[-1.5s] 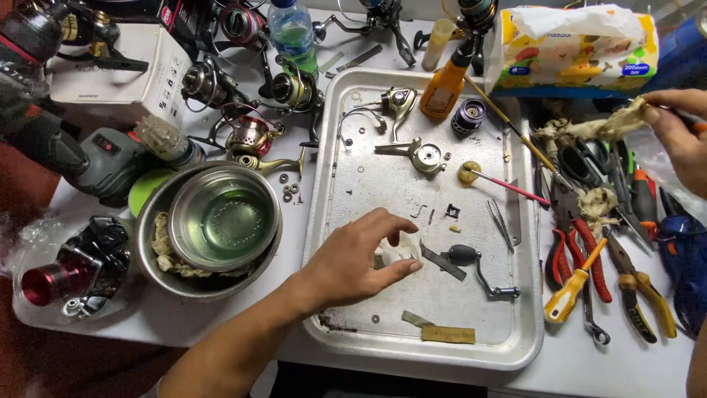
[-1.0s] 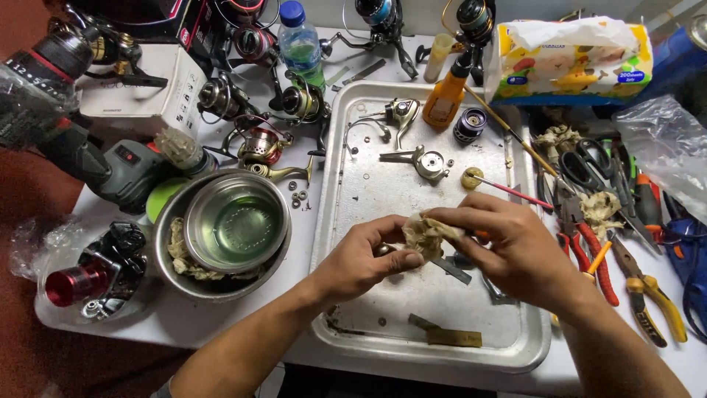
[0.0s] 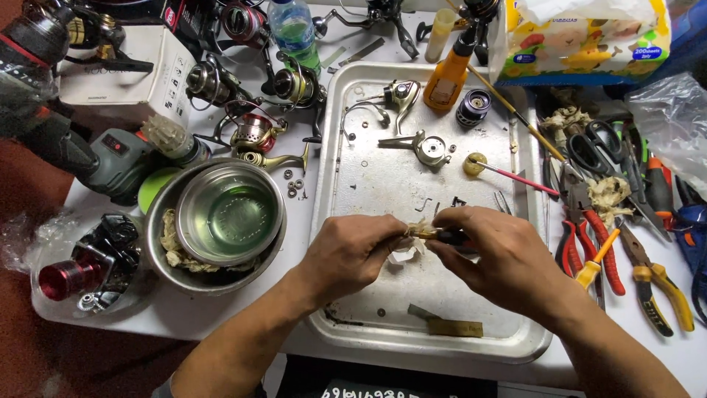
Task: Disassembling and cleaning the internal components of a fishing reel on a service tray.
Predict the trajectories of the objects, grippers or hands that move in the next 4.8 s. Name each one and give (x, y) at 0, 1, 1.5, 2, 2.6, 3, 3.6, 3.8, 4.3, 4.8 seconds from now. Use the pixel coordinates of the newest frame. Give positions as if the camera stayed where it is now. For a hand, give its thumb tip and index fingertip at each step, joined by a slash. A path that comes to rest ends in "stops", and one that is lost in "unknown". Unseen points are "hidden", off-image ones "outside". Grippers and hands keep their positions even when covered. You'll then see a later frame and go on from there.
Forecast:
stained yellowish tissue scrap: (418, 230) (403, 229) (393, 219) (403, 226) (398, 240) (403, 238) (353, 221) (348, 216) stops
small black and orange screwdriver: (451, 235) (433, 240) (458, 235) (453, 242) (451, 250) (436, 246) (524, 215) (521, 223) (455, 265) hidden
small silver reel bail arm: (400, 234) (396, 236) (389, 225) (402, 236) (380, 242) hidden hidden hidden (369, 222) (380, 220)
left hand: (410, 244)/(405, 239) (388, 242)/(402, 239) (391, 232)/(397, 222) (401, 237)/(408, 235) (405, 243)/(415, 236) (405, 242)/(414, 236) (358, 223)/(348, 213) (373, 216)/(358, 179) (371, 220)/(394, 183) (382, 209)/(398, 184)
right hand: (429, 251)/(439, 221) (422, 244)/(425, 235) (439, 241)/(437, 224) (429, 242)/(427, 233) (431, 246)/(417, 235) (438, 242)/(422, 250) (513, 218)/(516, 208) (503, 231)/(511, 223) (449, 277)/(459, 269) (419, 273)/(427, 258)

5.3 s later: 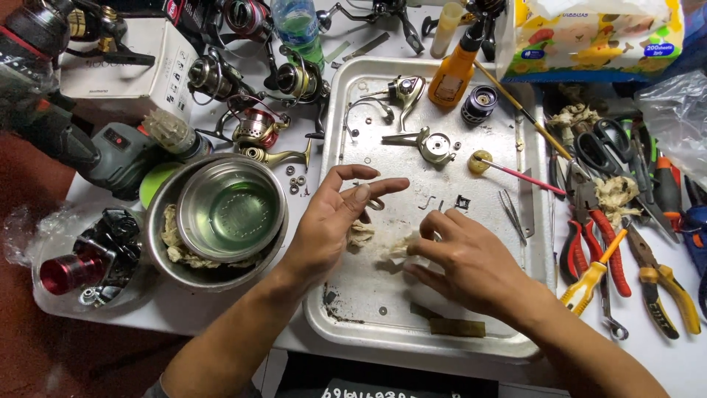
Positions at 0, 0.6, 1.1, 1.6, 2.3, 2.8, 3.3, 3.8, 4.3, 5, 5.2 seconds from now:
crumpled white tissue: (400, 248) (406, 250) (406, 250) (429, 250) (447, 241) (460, 236) (474, 246) (462, 242) (467, 242) (435, 237) (434, 237)
small silver reel bail arm: (369, 199) (404, 230) (394, 203) (409, 228) (418, 237) (417, 237) (423, 252) (419, 240) (418, 228) (422, 237) (423, 238)
left hand: (367, 186)/(374, 172) (405, 217)/(419, 202) (397, 211)/(407, 195) (411, 230)/(418, 225) (421, 242)/(427, 234) (414, 238)/(429, 231) (421, 253)/(434, 244) (417, 243)/(432, 229) (419, 235)/(428, 216) (419, 252)/(431, 216) (423, 258)/(430, 231)
right hand: (414, 268)/(416, 254) (418, 237)/(415, 233) (440, 219)/(437, 219) (443, 233)/(449, 234) (443, 250)/(437, 223) (449, 231)/(443, 222) (435, 239)/(426, 233) (435, 234)/(430, 223) (441, 239)/(440, 231) (431, 249)/(433, 238) (433, 252)/(429, 236)

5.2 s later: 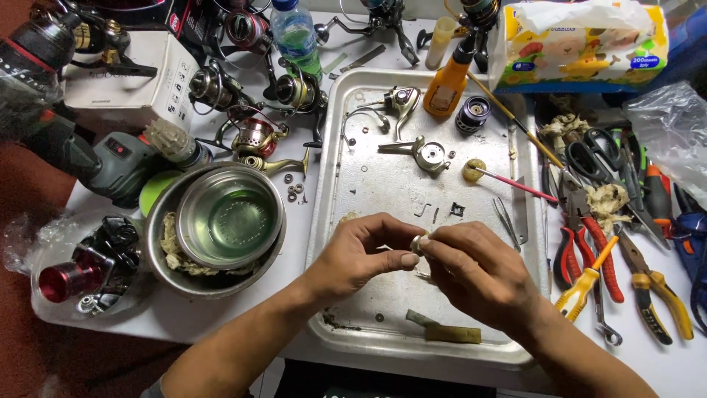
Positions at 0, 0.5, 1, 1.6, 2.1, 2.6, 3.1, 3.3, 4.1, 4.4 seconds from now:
crumpled white tissue: (424, 243) (422, 253) (438, 268) (465, 244) (466, 241) (464, 237) (475, 231) (469, 230) (442, 242) (437, 256)
small silver reel bail arm: (416, 244) (418, 255) (417, 263) (406, 237) (415, 257) (415, 253) (407, 249) (404, 248) (414, 256) (409, 259)
left hand: (417, 264)/(423, 238) (417, 267)/(420, 250) (418, 271)/(418, 261) (407, 248)/(406, 221) (413, 264)/(417, 237) (413, 259)/(417, 235) (421, 265)/(416, 230) (415, 258)/(418, 242) (418, 265)/(417, 246) (418, 272)/(416, 251)
right hand: (426, 258)/(422, 242) (424, 263)/(425, 251) (424, 265)/(428, 256) (447, 248)/(440, 249) (450, 244)/(446, 236) (455, 238)/(448, 228) (472, 239)/(460, 212) (463, 245)/(450, 213) (440, 253)/(441, 228) (435, 261)/(432, 246)

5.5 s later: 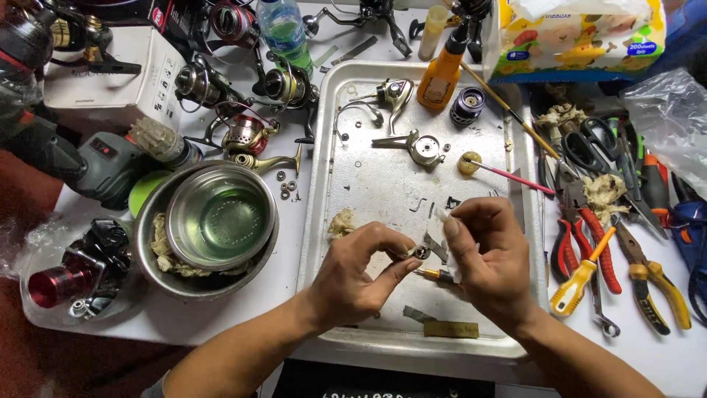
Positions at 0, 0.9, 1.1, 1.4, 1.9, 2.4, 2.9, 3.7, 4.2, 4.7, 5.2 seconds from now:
crumpled white tissue: (451, 234) (432, 237) (456, 225) (439, 253) (443, 250) (437, 255) (445, 254) (455, 238) (439, 266) (451, 240) (453, 246)
small silver reel bail arm: (419, 252) (422, 255) (422, 255) (418, 256) (418, 253) (420, 255) (418, 254) (418, 261) (417, 264) (416, 252) (405, 241)
left hand: (415, 266)/(408, 254) (424, 266)/(422, 258) (420, 268)/(414, 235) (419, 269)/(405, 223) (418, 266)/(406, 246) (421, 272)/(417, 261) (416, 263)/(405, 246) (414, 266)/(407, 253) (419, 270)/(414, 257) (410, 260)/(405, 237) (400, 249)/(388, 230)
right hand: (448, 226)/(457, 219) (434, 229)/(436, 216) (457, 212)/(461, 197) (431, 246)/(428, 217) (427, 243)/(439, 228) (425, 244)/(438, 232) (434, 245)/(427, 229) (440, 240)/(438, 239) (429, 256)/(422, 260) (435, 235)/(427, 227) (437, 238)/(428, 227)

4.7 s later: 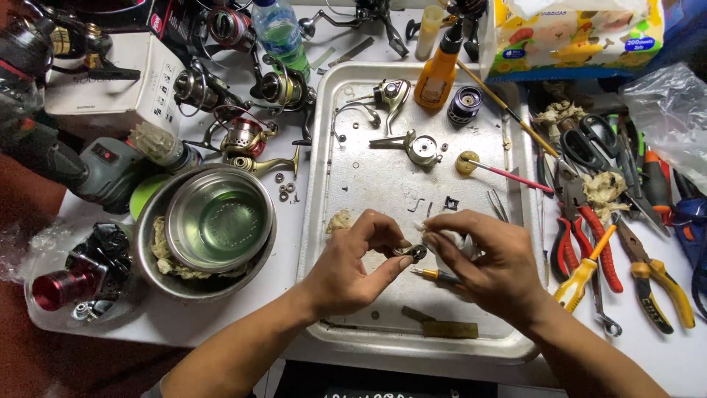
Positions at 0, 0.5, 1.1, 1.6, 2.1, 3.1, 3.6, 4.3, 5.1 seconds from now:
crumpled white tissue: (446, 240) (448, 246) (441, 242) (444, 234) (418, 257) (428, 266) (447, 252) (416, 253) (451, 244)
small silver reel bail arm: (412, 252) (401, 242) (409, 253) (411, 252) (401, 258) (397, 257) (402, 246) (411, 269) (402, 257)
left hand: (407, 261)/(401, 237) (396, 249)/(383, 231) (405, 269)/(396, 237) (401, 263)/(396, 245) (402, 266)/(398, 251) (398, 271)/(398, 247) (394, 253)/(398, 235) (405, 268)/(409, 253) (400, 251)/(403, 236)
right hand: (430, 235)/(422, 228) (432, 238)/(422, 227) (435, 248)/(433, 232) (446, 247)/(441, 220) (426, 276)/(421, 259) (411, 279)/(411, 254) (434, 266)/(434, 238) (420, 265)/(423, 252) (435, 244)/(444, 234)

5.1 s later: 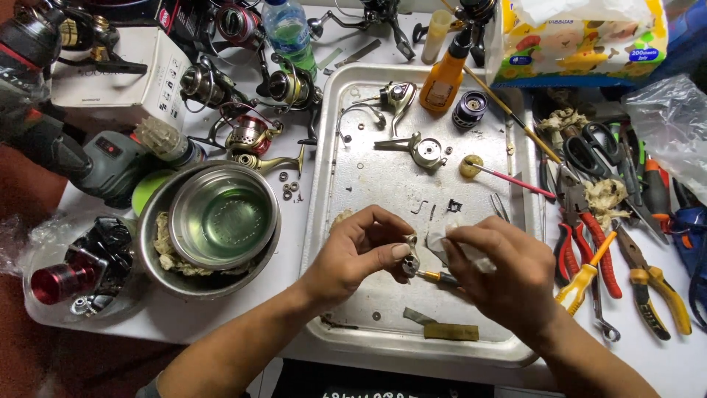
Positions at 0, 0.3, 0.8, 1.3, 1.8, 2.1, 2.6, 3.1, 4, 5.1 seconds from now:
crumpled white tissue: (458, 245) (444, 241) (419, 237) (442, 265) (462, 226) (443, 239) (424, 250) (479, 214) (515, 212) (501, 227)
small silver reel bail arm: (409, 258) (416, 269) (408, 256) (405, 252) (402, 249) (408, 258) (418, 270) (407, 255) (373, 188) (399, 192)
left hand: (407, 252)/(409, 237) (412, 261)/(416, 251) (402, 252)/(402, 242) (404, 260)/(410, 256) (398, 238)/(401, 217) (406, 249)/(408, 230) (417, 262)/(421, 252) (404, 252)/(424, 234) (366, 208)/(360, 197) (397, 202)/(393, 189)
right hand: (442, 245)/(451, 236) (427, 267)/(424, 252) (424, 266)/(410, 242) (445, 262)/(419, 260) (466, 223)/(455, 214) (437, 252)/(432, 235) (430, 257)/(433, 251) (475, 219)/(468, 206) (505, 215)/(516, 207) (494, 234)/(500, 224)

